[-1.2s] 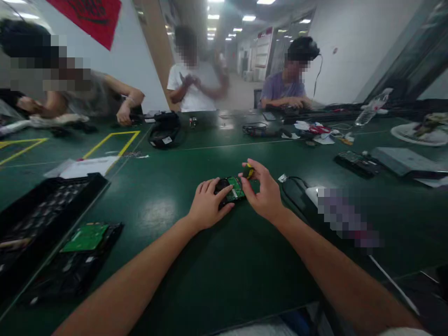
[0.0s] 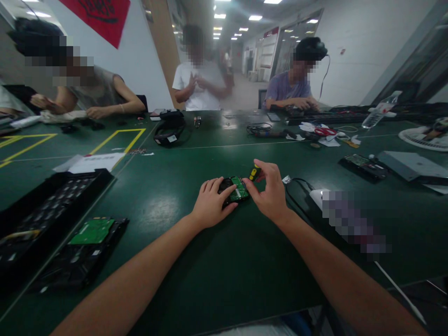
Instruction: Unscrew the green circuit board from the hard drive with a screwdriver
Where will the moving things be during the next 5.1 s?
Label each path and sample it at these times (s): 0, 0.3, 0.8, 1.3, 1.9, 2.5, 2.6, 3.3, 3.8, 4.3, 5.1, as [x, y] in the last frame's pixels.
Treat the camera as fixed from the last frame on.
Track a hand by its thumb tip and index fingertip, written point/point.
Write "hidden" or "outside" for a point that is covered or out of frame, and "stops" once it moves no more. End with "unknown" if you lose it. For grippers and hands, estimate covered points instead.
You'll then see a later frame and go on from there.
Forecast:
yellow and black screwdriver: [253, 175] [254, 173] [254, 175] [282, 167] [264, 181] [263, 183] [261, 183] [256, 190] [257, 189] [272, 165] [268, 167]
left hand: [235, 203]/[236, 186] [235, 203]/[236, 186] [235, 203]/[236, 186] [236, 203]/[233, 180] [229, 210]/[226, 185] [234, 205]/[233, 185] [233, 205]/[235, 187] [233, 209]/[239, 191] stops
right hand: [249, 180]/[254, 159] [252, 180]/[255, 158] [248, 181]/[252, 161] [274, 167]/[277, 151] [260, 181]/[262, 180] [258, 181]/[258, 182] [254, 183]/[254, 184] [247, 194]/[247, 195] [248, 191]/[248, 191] [267, 168]/[270, 152] [259, 175]/[273, 151]

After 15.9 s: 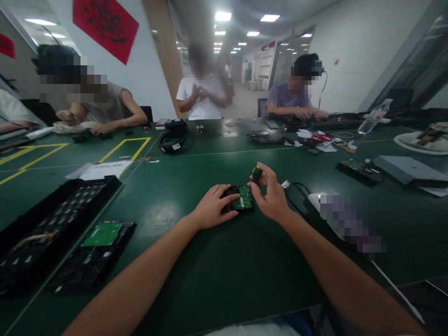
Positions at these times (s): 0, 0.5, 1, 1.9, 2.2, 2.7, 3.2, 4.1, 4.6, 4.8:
left hand: [236, 213]/[240, 195] [236, 213]/[240, 195] [236, 213]/[241, 195] [236, 213]/[240, 195] [236, 213]/[241, 195] [236, 213]/[240, 195] [236, 211]/[239, 194] [231, 199]/[232, 184] [212, 182]/[214, 179] [214, 181]/[216, 182]

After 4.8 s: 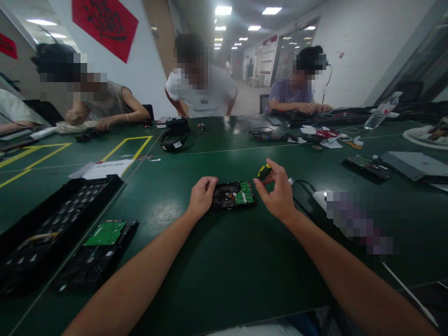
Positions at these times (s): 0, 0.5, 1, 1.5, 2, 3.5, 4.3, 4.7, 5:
left hand: [215, 178]/[217, 180] [220, 181]/[219, 182] [227, 189]/[230, 195] [236, 200]/[237, 196] [245, 211]/[251, 200] [242, 207]/[247, 200] stops

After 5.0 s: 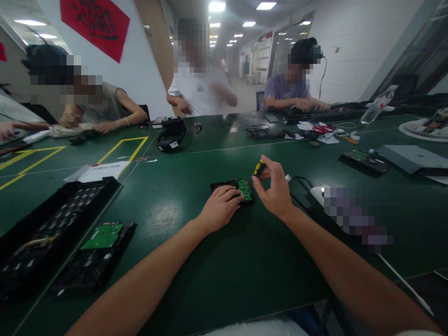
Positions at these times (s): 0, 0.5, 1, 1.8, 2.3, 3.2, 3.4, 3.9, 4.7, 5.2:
left hand: [239, 206]/[246, 199] [239, 206]/[245, 201] [240, 206]/[244, 202] [241, 206]/[245, 201] [240, 205]/[245, 203] [240, 207]/[245, 205] [238, 203]/[243, 203] [239, 203]/[238, 199] [251, 218]/[249, 197] [250, 218]/[250, 199]

